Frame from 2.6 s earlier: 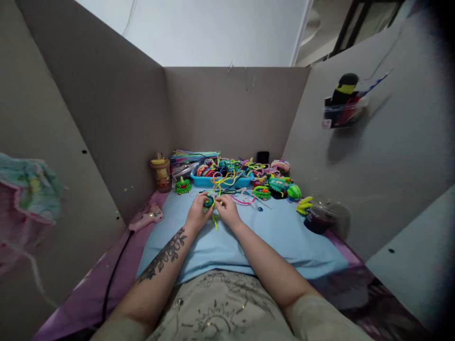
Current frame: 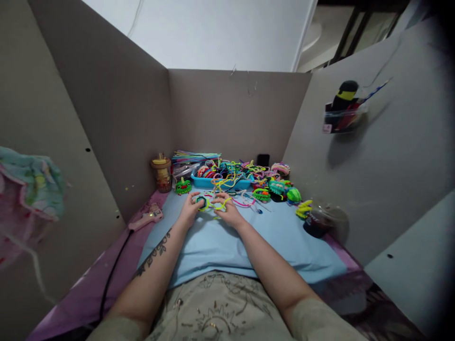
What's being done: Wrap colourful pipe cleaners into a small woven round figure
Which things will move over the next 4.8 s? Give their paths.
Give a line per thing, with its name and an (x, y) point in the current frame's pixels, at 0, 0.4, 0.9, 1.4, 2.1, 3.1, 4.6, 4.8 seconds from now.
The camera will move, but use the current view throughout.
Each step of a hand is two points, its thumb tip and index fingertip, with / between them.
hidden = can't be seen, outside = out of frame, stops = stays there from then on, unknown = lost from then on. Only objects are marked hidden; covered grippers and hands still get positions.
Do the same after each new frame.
green and yellow woven pipe cleaner figure: (201, 202) (206, 207) (205, 206) (208, 208) (210, 211) (209, 202) stops
left hand: (206, 200)/(200, 194) (211, 207)/(206, 199) (210, 205)/(205, 196) (213, 210)/(210, 198) (214, 212)/(211, 198) (213, 211)/(209, 195) stops

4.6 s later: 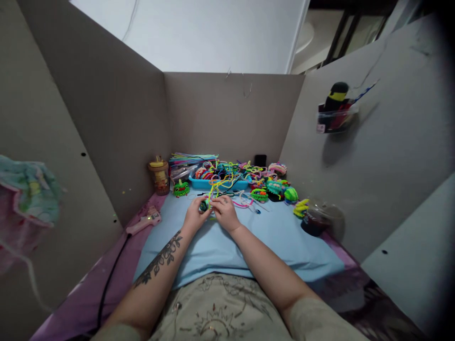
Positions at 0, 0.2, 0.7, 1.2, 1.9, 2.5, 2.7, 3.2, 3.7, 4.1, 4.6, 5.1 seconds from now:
left hand: (210, 210)/(207, 199) (211, 209)/(207, 199) (213, 212)/(210, 200) (209, 205)/(204, 197) (209, 208)/(206, 198) (210, 208)/(203, 202) (209, 206)/(204, 200) (207, 207)/(205, 201) (211, 213)/(213, 198) (212, 219)/(214, 199) stops
right hand: (214, 208)/(207, 204) (215, 207)/(208, 204) (215, 208)/(211, 211) (213, 208)/(208, 205) (215, 207)/(210, 207) (214, 208)/(210, 209) (213, 207)/(211, 209) (212, 208)/(210, 209) (214, 206)/(213, 207) (214, 205)/(213, 208) (214, 206)/(213, 208) (212, 208)/(213, 214)

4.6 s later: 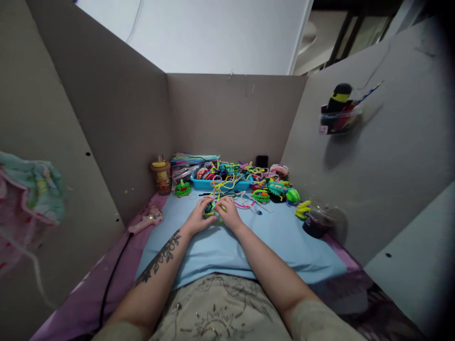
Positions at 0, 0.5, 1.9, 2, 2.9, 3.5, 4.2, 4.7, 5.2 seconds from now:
left hand: (216, 218)/(215, 200) (215, 216)/(216, 203) (212, 213)/(208, 202) (211, 212)/(207, 201) (213, 215)/(211, 205) (214, 218)/(213, 204) (213, 211)/(210, 210) (212, 210)/(211, 214) (212, 211)/(209, 210)

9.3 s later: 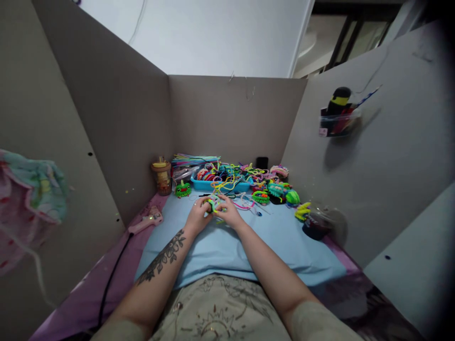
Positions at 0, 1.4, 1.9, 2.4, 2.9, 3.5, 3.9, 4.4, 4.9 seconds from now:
left hand: (211, 214)/(210, 213) (207, 204)/(207, 206) (208, 206)/(209, 205) (207, 207)/(207, 209) (209, 207)/(208, 207) (211, 209)/(214, 205) (212, 208)/(212, 209) (207, 206)/(208, 208) (207, 206)/(208, 209)

